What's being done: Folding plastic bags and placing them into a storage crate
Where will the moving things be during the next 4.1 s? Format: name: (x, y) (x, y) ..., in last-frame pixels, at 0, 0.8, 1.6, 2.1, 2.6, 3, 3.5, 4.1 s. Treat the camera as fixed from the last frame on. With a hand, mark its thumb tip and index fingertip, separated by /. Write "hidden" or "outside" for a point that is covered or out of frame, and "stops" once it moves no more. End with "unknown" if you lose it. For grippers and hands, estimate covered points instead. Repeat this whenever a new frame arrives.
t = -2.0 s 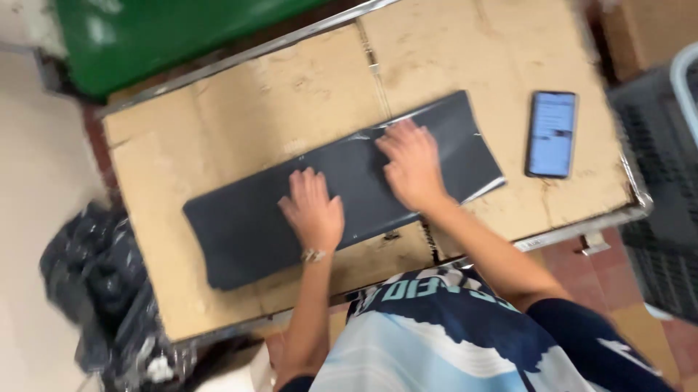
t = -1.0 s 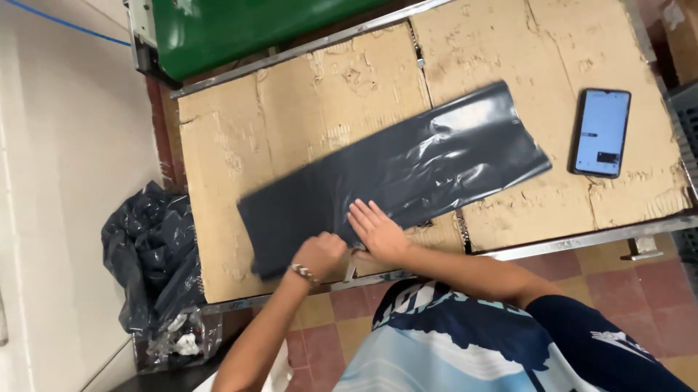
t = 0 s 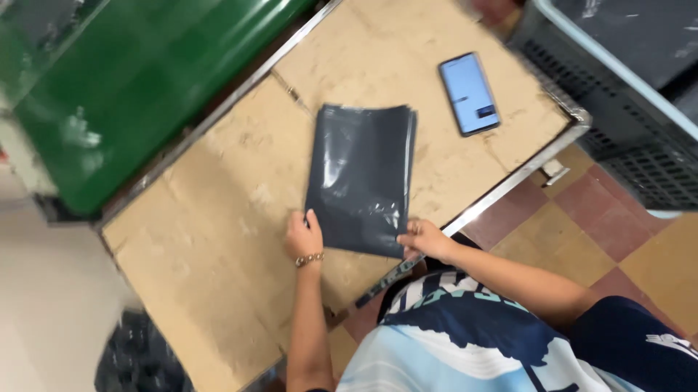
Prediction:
black plastic bag: (362, 180) (652, 127) outside outside outside outside hidden hidden
left hand: (308, 209)/(304, 218) (546, 160)/(545, 152) outside outside outside (602, 200)/(591, 182) (414, 260)/(407, 247) (279, 250)/(276, 243)
right hand: (397, 240)/(395, 239) (571, 153)/(563, 126) outside outside outside outside (392, 188)/(385, 177) (371, 183)/(369, 158)

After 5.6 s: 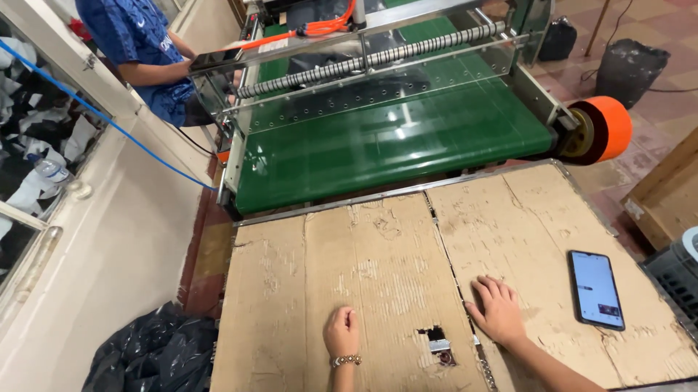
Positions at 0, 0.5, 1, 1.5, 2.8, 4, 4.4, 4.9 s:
black plastic bag: hidden hidden hidden hidden (374, 209) (414, 333) (409, 319) outside
left hand: (352, 312)/(353, 312) (351, 313)/(353, 314) (351, 314)/(352, 314) (353, 287)/(353, 287) (351, 275)/(347, 264) outside outside outside
right hand: (465, 302)/(473, 281) (464, 303)/(472, 282) (464, 304)/(471, 281) (464, 306)/(472, 284) (514, 244)/(482, 247) outside outside outside

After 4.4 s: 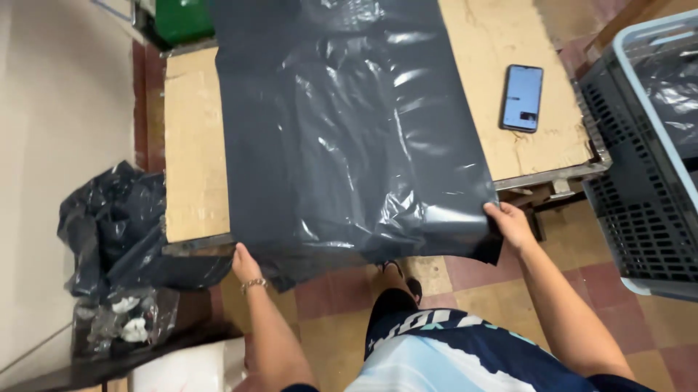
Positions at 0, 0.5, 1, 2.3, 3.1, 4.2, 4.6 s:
black plastic bag: (354, 131) (371, 168) (345, 78) (327, 71) (321, 78) (332, 86) (335, 91)
left hand: (237, 238)/(239, 240) (212, 306)/(212, 313) (152, 142)/(165, 132) (232, 193)/(224, 203) (302, 151)/(279, 124) (290, 55)/(288, 48) (188, 61)/(226, 66)
right hand: (485, 203)/(485, 203) (578, 241)/(578, 250) outside (483, 121)/(487, 105) (353, 133)/(360, 106) outside (419, 4)/(417, 9)

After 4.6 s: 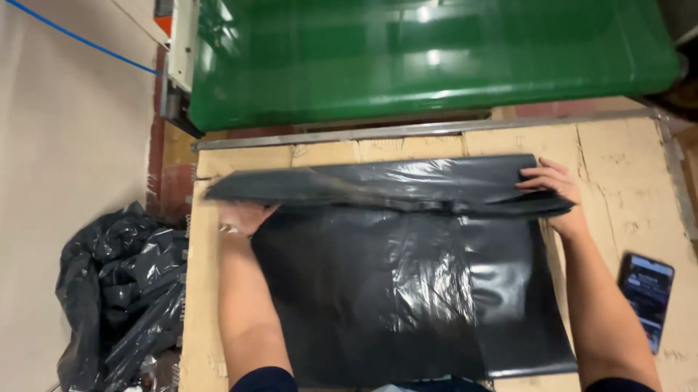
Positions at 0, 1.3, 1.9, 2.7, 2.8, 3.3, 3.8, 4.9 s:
black plastic bag: (398, 261) (401, 263) (403, 303) (393, 308) (389, 312) (398, 299) (403, 311) (471, 312)
left hand: (222, 180)/(265, 176) (248, 193)/(248, 189) (269, 370)/(271, 371) (347, 307)/(330, 283) (382, 293)/(373, 265) (317, 302)/(292, 272) (336, 380)/(330, 383) (388, 294)/(379, 295)
right hand: (529, 196)/(519, 186) (533, 163)/(533, 156) (543, 352)/(542, 350) (415, 323)/(436, 277) (389, 312)/(404, 264) (473, 273)/(500, 239) (362, 387)/(359, 348) (463, 391)/(465, 374)

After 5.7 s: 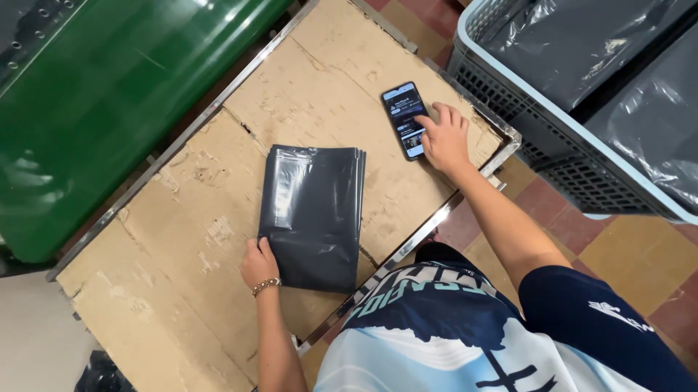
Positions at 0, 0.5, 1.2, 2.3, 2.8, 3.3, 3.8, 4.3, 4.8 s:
black plastic bag: (313, 218) (307, 219) (510, 81) (671, 114) (640, 129) stops
left hand: (262, 237)/(258, 244) (277, 195)/(259, 190) (460, 135)/(453, 118) (615, 210)/(649, 173) (503, 202)/(501, 182) (361, 277)/(355, 264) (253, 301)/(244, 295) (245, 292)/(243, 295) (240, 287)/(238, 289)
right hand: (425, 130)/(417, 117) (381, 193)/(384, 175) outside unknown

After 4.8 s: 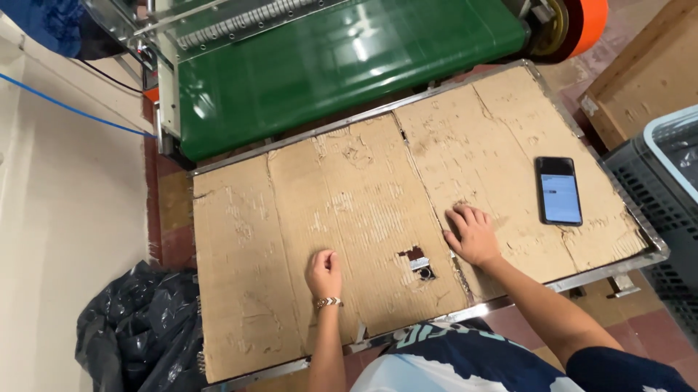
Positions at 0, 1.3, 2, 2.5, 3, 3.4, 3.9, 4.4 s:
black plastic bag: hidden (331, 88) (349, 216) (350, 169) (354, 175) (371, 205) (363, 203) (367, 194)
left hand: (334, 253)/(332, 253) (307, 154)/(312, 152) (226, 241)/(224, 239) (267, 230)/(238, 225) (254, 284)/(249, 287) (273, 330)/(265, 331) (348, 305)/(327, 276) (351, 246)/(335, 221)
right hand: (443, 231)/(446, 212) (462, 210)/(461, 196) (546, 242)/(547, 235) (462, 171)/(475, 182) (499, 199)/(503, 208) (526, 250)/(530, 246) (434, 284)/(429, 251) (425, 216)/(432, 189)

